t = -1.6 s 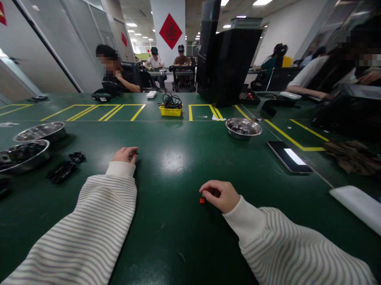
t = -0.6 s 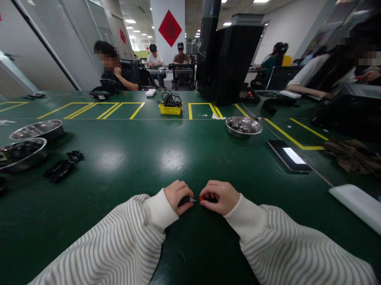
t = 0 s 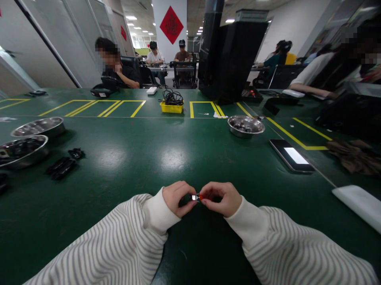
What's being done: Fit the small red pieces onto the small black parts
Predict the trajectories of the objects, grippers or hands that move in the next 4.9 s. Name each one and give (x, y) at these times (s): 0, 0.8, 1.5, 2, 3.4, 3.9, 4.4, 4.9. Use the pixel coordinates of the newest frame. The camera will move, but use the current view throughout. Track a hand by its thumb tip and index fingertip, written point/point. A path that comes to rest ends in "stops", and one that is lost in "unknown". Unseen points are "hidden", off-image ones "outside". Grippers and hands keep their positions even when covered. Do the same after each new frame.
small red piece: (201, 197) (200, 198) (200, 201) (197, 194) (125, 147) (127, 147) (156, 167) (203, 200)
small black part with metal tip: (194, 197) (194, 197) (194, 199) (191, 195) (113, 151) stops
left hand: (194, 200)/(195, 197) (196, 200)/(195, 196) (196, 202)/(194, 198) (193, 198)/(197, 191) (115, 150)/(111, 148) (126, 149)/(126, 146) (180, 177)/(180, 178) (205, 207)/(208, 201)
right hand: (203, 202)/(200, 197) (202, 201)/(201, 198) (202, 202)/(199, 202) (206, 199)/(202, 195) (207, 197)/(200, 198) (205, 198)/(199, 200) (206, 195)/(200, 197) (213, 183)/(210, 183)

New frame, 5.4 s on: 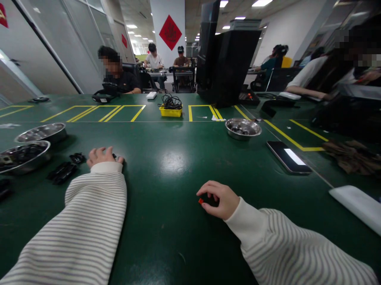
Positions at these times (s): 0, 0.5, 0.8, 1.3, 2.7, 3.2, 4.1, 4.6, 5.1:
small red piece: (201, 201) (200, 201) (201, 201) (202, 197) (198, 202) (198, 203) (197, 202) (165, 166) (144, 160)
small black part with metal tip: (114, 156) (116, 155) (158, 162) (190, 197) (190, 201) (190, 203) (188, 201) (158, 170) (129, 161)
left hand: (123, 155)/(113, 148) (115, 156)/(112, 154) (154, 166)/(155, 163) (187, 201)/(190, 194) (192, 203)/(195, 200) (193, 205)/(195, 200) (193, 205)/(197, 196) (164, 170)/(165, 164) (125, 153)/(121, 151)
right hand: (205, 204)/(198, 197) (204, 203)/(200, 201) (202, 203)/(199, 200) (204, 202)/(201, 200) (200, 205)/(197, 202) (199, 206)/(197, 204) stops

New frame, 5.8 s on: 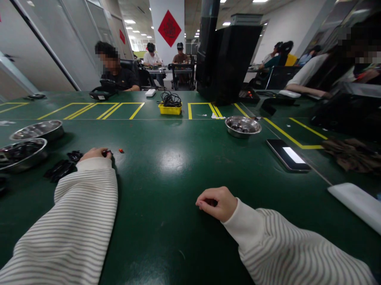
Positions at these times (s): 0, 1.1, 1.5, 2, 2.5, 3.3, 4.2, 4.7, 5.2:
small red piece: (121, 150) hidden hidden (197, 199) (197, 198) (199, 196) (197, 198) (197, 199) (191, 192)
small black part with metal tip: (108, 153) (105, 154) (105, 154) (113, 153) (118, 153) (188, 192) (190, 198) (189, 200) (184, 192)
left hand: (113, 152)/(106, 149) (181, 180)/(183, 178) (202, 204)/(202, 195) (127, 152)/(120, 145) (121, 153)/(119, 147) (187, 196)/(193, 186) (193, 200)/(194, 196) (194, 203)/(198, 196) (190, 196)/(193, 192)
right hand: (198, 202)/(197, 206) (199, 200)/(197, 205) (202, 195)/(200, 201) (198, 204)/(197, 198) (199, 202)/(196, 198) (199, 200)/(198, 196) (199, 198)/(197, 198) (199, 198)/(199, 199) (200, 199)/(200, 200)

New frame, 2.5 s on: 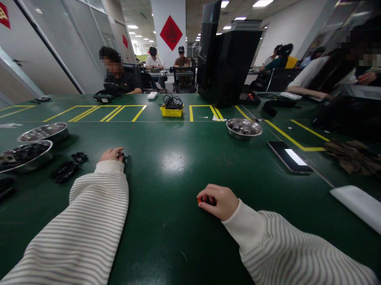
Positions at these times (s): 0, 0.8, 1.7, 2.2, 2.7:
small red piece: (199, 200) (200, 198) (199, 200) (198, 201) (193, 194)
small black part with metal tip: (121, 155) (190, 194) (192, 199) (191, 201) (186, 194)
left hand: (124, 155)/(122, 149) (189, 197)/(194, 188) (195, 201)/(196, 197) (196, 205)/(200, 198) (192, 197)/(195, 194)

